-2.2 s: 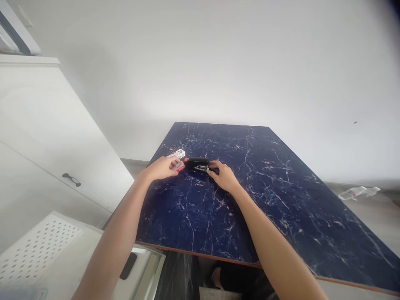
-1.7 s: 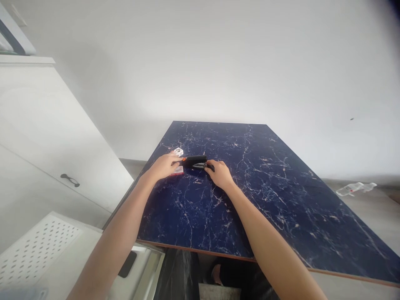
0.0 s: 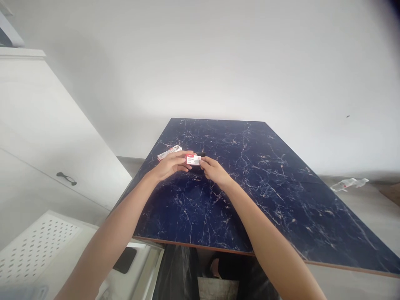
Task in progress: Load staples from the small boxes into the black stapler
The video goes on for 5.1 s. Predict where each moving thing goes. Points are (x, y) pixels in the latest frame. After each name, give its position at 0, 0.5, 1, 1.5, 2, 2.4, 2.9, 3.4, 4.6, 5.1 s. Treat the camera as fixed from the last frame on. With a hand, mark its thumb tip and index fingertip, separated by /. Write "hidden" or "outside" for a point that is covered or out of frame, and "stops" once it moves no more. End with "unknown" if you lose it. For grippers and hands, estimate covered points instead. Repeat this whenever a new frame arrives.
small red and white staple box: (194, 160) (189, 156) (196, 159) (201, 154) (202, 157) (200, 157) (194, 153) hidden hidden hidden
left hand: (188, 161)/(194, 153) (186, 156)/(185, 152) (193, 158)/(191, 156) (194, 158)/(195, 152) (192, 157)/(196, 153) (194, 159)/(198, 153) (190, 154)/(192, 148) (177, 157)/(177, 152) (186, 165)/(187, 157) (185, 166)/(186, 158)
right hand: (198, 160)/(196, 162) (213, 154)/(211, 151) (209, 153)/(209, 153) (209, 153)/(209, 150) (211, 151)/(212, 151) (206, 154)/(205, 154) (199, 161)/(197, 154) (216, 164)/(215, 156) (202, 167)/(208, 154) (203, 168)/(206, 154)

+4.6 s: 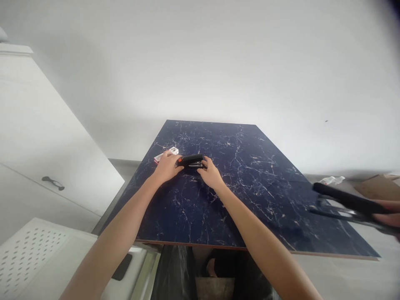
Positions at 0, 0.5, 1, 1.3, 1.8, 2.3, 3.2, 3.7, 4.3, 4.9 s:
black stapler with orange button: (191, 161) (191, 162) (190, 161) (236, 138) hidden hidden hidden hidden hidden hidden
black stapler with orange button: (350, 206) (350, 206) (350, 206) (254, 191) (215, 172) (210, 168) (190, 159) (190, 157) stops
left hand: (184, 167)/(184, 159) (183, 168)/(184, 160) (184, 167)/(181, 153) (185, 162)/(185, 153) (206, 178)/(208, 167) (201, 171)/(200, 161) (190, 169)/(193, 159) (180, 162)/(184, 153) (178, 161)/(179, 155) (176, 160)/(178, 154)
right hand: (199, 169)/(204, 155) (201, 169)/(203, 156) (232, 192)/(229, 191) (256, 196)/(256, 184) (216, 178)/(216, 171) (213, 173)/(210, 164) (198, 165)/(194, 159) (199, 166)/(200, 150) (198, 160)/(197, 147) (204, 158)/(202, 154)

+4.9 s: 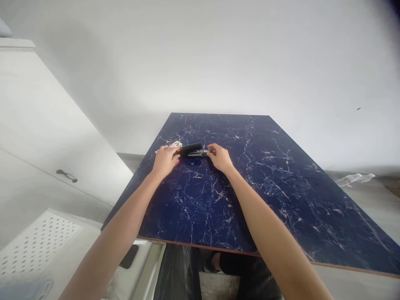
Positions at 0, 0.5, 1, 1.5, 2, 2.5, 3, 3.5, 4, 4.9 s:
small red and white staple box: (168, 160) (168, 160) (168, 160) (168, 160) (168, 160) (168, 160) (168, 160) (168, 160) (168, 161) (190, 157)
left hand: (179, 155)/(181, 148) (179, 155)/(180, 148) (179, 155)/(181, 148) (179, 155)/(180, 148) (178, 155)/(180, 148) (178, 155)/(181, 147) (178, 155)/(180, 148) (167, 147)/(170, 141) (166, 162)/(176, 158) (191, 161)/(192, 153)
right hand: (209, 153)/(206, 148) (212, 155)/(204, 151) (209, 153)/(206, 151) (210, 154)/(204, 153) (208, 153)/(203, 150) (210, 150)/(206, 149) (210, 145)/(206, 144) (209, 148)/(208, 146) (209, 150)/(207, 149) (199, 157)/(200, 156)

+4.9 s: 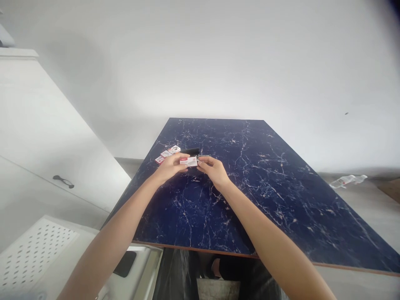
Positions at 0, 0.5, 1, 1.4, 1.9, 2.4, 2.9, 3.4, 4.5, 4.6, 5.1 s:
small red and white staple box: (189, 162) (194, 171) (194, 168) (195, 168) (198, 171) (199, 168) (199, 168) (197, 168) (197, 165) stops
left hand: (190, 165)/(190, 157) (188, 170)/(193, 164) (188, 166)/(190, 162) (191, 167)/(191, 163) (197, 168)/(195, 168) (197, 167)/(194, 166) (195, 167)/(193, 165) (193, 165)/(193, 164) (191, 163)/(191, 161) stops
right hand: (197, 161)/(198, 160) (206, 161)/(205, 158) (206, 169)/(205, 168) (206, 168)/(204, 168) (209, 170)/(209, 168) (208, 165)/(210, 163) (210, 164)/(209, 161) (210, 166)/(210, 163) (209, 162)/(207, 158) (208, 163)/(206, 158) (210, 161)/(208, 157)

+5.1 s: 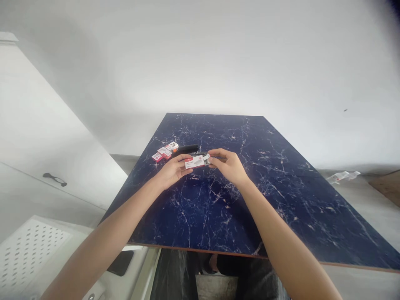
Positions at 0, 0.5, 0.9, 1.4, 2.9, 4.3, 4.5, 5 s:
small red and white staple box: (196, 162) (198, 161) (197, 161) (198, 163) (180, 168) stops
left hand: (191, 161)/(190, 157) (188, 159)/(192, 157) (193, 164)/(192, 159) (194, 164)/(193, 159) (185, 157)/(185, 148) (177, 148)/(179, 148) (177, 154)/(180, 147) (176, 157)/(178, 146)
right hand: (210, 158)/(208, 154) (210, 156)/(209, 155) (208, 156)/(207, 154) (203, 160)/(207, 159) (209, 163)/(206, 157) (209, 162)/(206, 155) (209, 161)/(212, 149) (198, 166)/(201, 144)

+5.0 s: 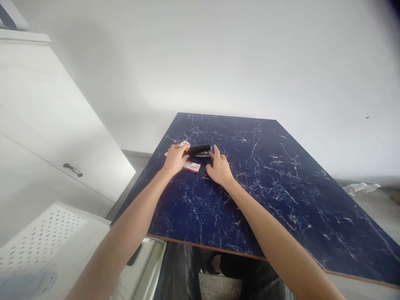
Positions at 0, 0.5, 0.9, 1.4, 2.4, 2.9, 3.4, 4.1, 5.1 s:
left hand: (187, 155)/(190, 145) (188, 155)/(189, 144) (189, 156)/(188, 148) (188, 155)/(189, 151) (188, 154)/(188, 147) (188, 154)/(189, 147) (187, 154)/(189, 146) (186, 154)/(188, 146) (178, 158)/(179, 152)
right hand: (210, 166)/(213, 144) (210, 165)/(215, 144) (211, 163)/(216, 145) (210, 160)/(210, 146) (218, 155)/(217, 147) (208, 158)/(209, 144) (218, 155)/(216, 148) (215, 161)/(212, 147) (206, 160)/(208, 147)

